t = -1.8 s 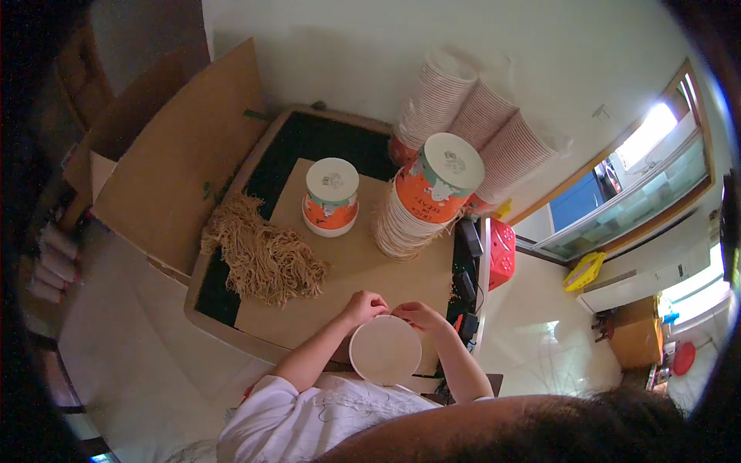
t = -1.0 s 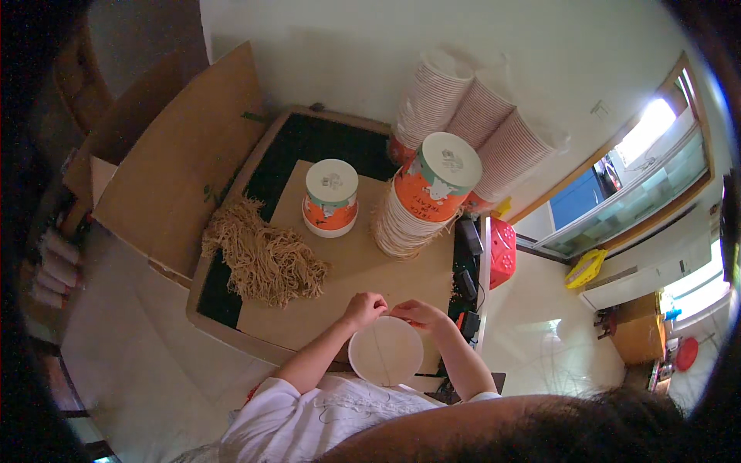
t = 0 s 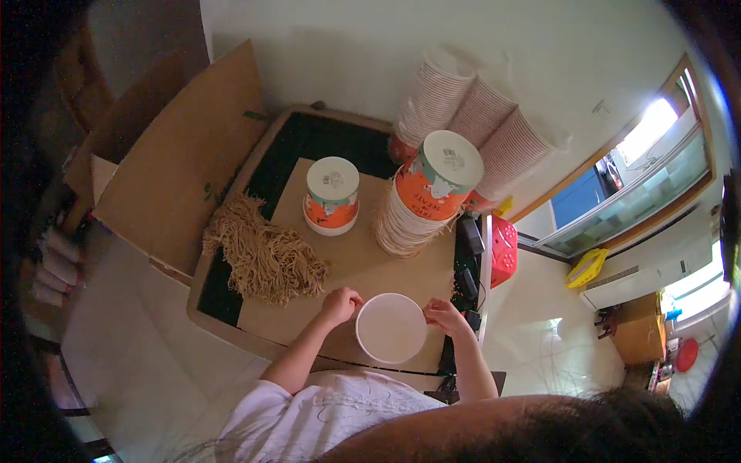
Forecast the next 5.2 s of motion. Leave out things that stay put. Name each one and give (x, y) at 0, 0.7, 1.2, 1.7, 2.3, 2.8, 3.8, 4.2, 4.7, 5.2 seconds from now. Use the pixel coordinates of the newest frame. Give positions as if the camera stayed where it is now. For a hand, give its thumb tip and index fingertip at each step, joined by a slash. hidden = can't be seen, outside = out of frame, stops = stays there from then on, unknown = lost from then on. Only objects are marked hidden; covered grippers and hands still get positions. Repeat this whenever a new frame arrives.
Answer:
orange paper bucket with green band: (391, 329) (377, 343) (424, 295) (536, 242) (480, 154) (453, 170) (448, 181) (436, 177) (428, 174) (418, 173)
tall stack of paper buckets with twine handles: (418, 207) (418, 207) (418, 207) (418, 207) (409, 205) (405, 210) (417, 210) (411, 217) (412, 220) (422, 222)
left hand: (356, 302)/(361, 301) (361, 321)/(361, 318) (390, 324)/(399, 306) (445, 229)/(443, 233) (414, 245)/(414, 248) (395, 221)/(396, 221) (402, 227)/(399, 210) (382, 260)/(381, 245) (384, 254)/(385, 236) (403, 253)/(407, 243)
right hand: (424, 311)/(424, 311) (396, 331)/(389, 320) (460, 307)/(461, 275) (548, 280)/(575, 264) (511, 191)/(521, 162) (475, 198)/(480, 172) (478, 209)/(477, 180) (470, 227)/(474, 192) (443, 252)/(442, 224) (457, 227)/(468, 210)

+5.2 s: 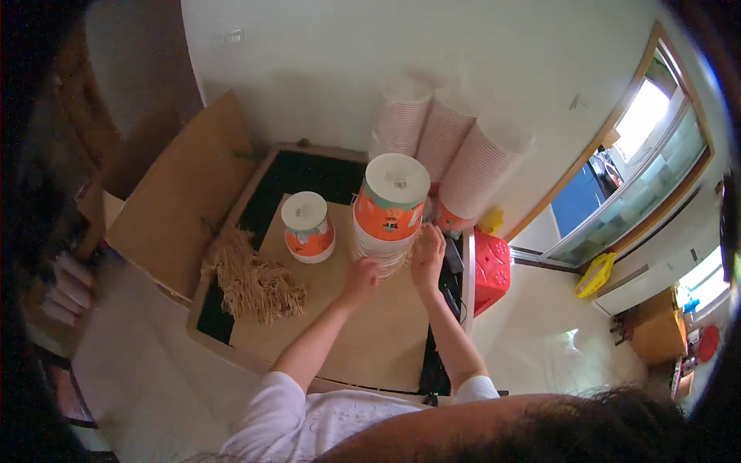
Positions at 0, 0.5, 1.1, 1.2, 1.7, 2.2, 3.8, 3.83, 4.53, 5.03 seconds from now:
orange paper bucket with green band: (307, 223) (307, 223) (307, 223) (307, 223) (307, 223) (307, 223) (305, 239) (307, 240) (309, 238) (303, 229)
tall stack of paper buckets with twine handles: (382, 244) (381, 247) (365, 238) (364, 237) (371, 245) (374, 246) (374, 252) stops
left hand: (372, 275)/(375, 265) (359, 221)/(360, 194) (274, 220)/(273, 209) (280, 220)/(278, 210) (360, 225)/(358, 213) (364, 227)/(361, 216) (273, 230)/(276, 230) (273, 231)/(275, 230) (283, 229)/(284, 231) (277, 221)/(278, 222)
right hand: (416, 246)/(425, 228) (423, 218)/(426, 203) (401, 209)/(397, 191) (396, 213)/(391, 193) (396, 210)/(387, 191) (402, 212)/(397, 202) (335, 258)/(331, 256) (336, 256)/(332, 255) (331, 254)/(331, 260) (327, 251)/(325, 255)

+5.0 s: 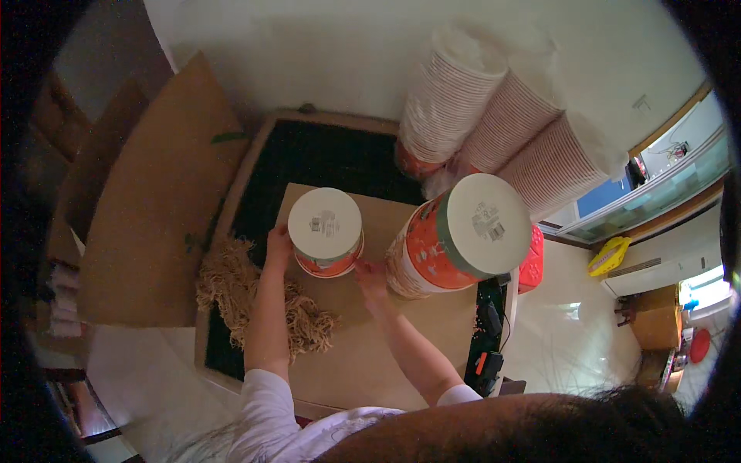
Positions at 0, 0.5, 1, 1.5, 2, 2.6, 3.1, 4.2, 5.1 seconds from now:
orange paper bucket with green band: (325, 230) (337, 299) (399, 351) (400, 369) (400, 369) (400, 369) (396, 381) (410, 414) (406, 406)
piece of brown twine: hidden hidden hidden (295, 339) (342, 403) (414, 402) (446, 396) (402, 404) (389, 370)
left hand: (294, 226)/(295, 225) (291, 248)/(289, 248) (295, 260)/(290, 259) (309, 352)/(308, 348) (379, 407)/(376, 402) (333, 367)/(331, 361) (379, 346)/(378, 345) (397, 399)/(393, 400) (381, 366)/(385, 356)
right hand: (358, 262)/(356, 267) (392, 324)/(385, 318) (424, 385)/(422, 381) (429, 393)/(424, 388) (395, 399)/(388, 397) (517, 395)/(506, 395) (461, 394)/(452, 396) (403, 409)/(406, 405) (394, 366)/(390, 365)

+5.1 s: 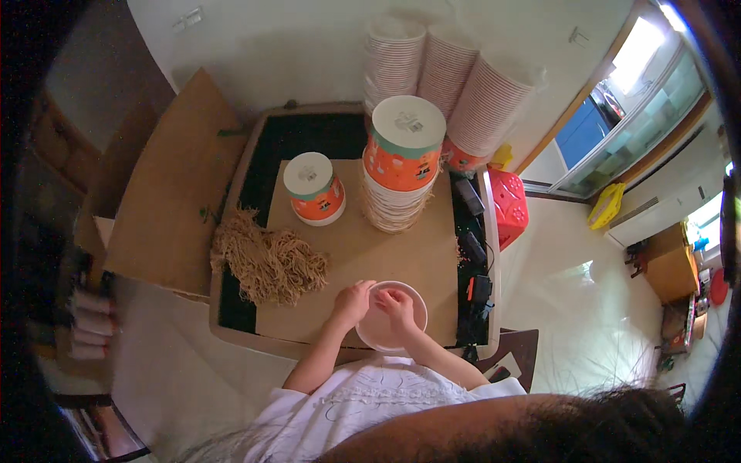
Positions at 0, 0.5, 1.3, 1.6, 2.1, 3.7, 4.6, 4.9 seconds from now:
piece of brown twine: (377, 296) (373, 295) (376, 295) (376, 294) (374, 286) (393, 286) (387, 285) (386, 286)
left hand: (368, 291)/(371, 282) (366, 288)/(372, 283) (371, 296)/(376, 291) (370, 290)/(371, 290) (377, 297)/(378, 298) (389, 286)/(386, 287) (383, 283)/(387, 287) (380, 283)/(384, 286)
right hand: (381, 292)/(379, 292) (379, 295)/(376, 295) (381, 297)/(378, 297) (388, 302)/(386, 301) (372, 291)/(376, 281) (399, 283)/(399, 284) (393, 284)/(394, 283) (390, 288)/(392, 286)

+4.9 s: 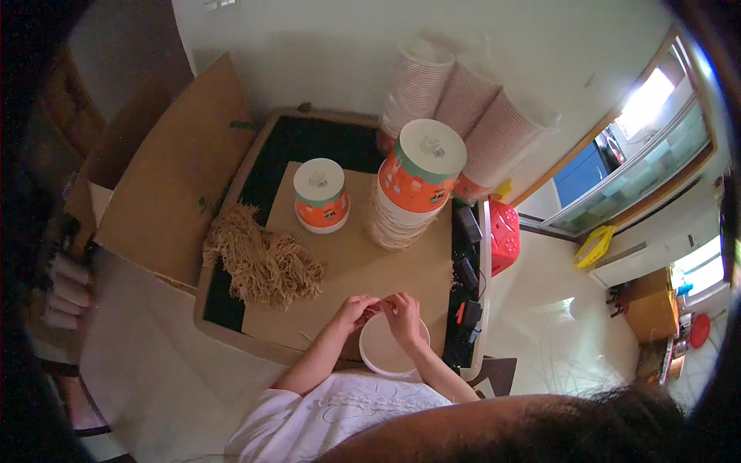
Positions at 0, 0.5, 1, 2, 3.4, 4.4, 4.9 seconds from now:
piece of brown twine: (381, 302) (380, 302) (380, 301) (370, 304) (371, 299) (386, 287) (379, 296)
left hand: (375, 299)/(378, 302) (375, 301)/(379, 302) (375, 303)/(377, 302) (364, 304)/(364, 301) (366, 296)/(365, 296) (381, 285)/(381, 285) (368, 289)/(369, 286)
right hand: (385, 305)/(388, 304) (387, 309)/(385, 304) (383, 304)/(384, 302) (374, 309)/(378, 303) (375, 302)/(375, 301) (393, 290)/(393, 294) (394, 306)/(392, 310)

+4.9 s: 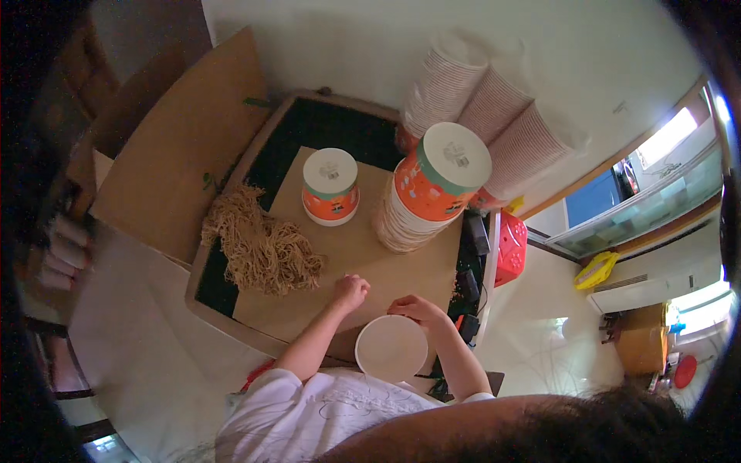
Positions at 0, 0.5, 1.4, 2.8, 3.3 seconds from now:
orange paper bucket with green band: (391, 348) (392, 349) (394, 350) (382, 323) (372, 325)
piece of brown twine: (376, 297) (368, 294) (358, 293) (418, 323) (463, 329)
left hand: (366, 289)/(367, 285) (386, 311)/(390, 307) (391, 310)/(389, 307) (359, 331)/(352, 315) (346, 302)/(357, 286)
right hand: (390, 311)/(388, 314) (393, 306)/(389, 313) (396, 315)/(396, 318) (425, 310)/(420, 313) (543, 309)/(537, 305)

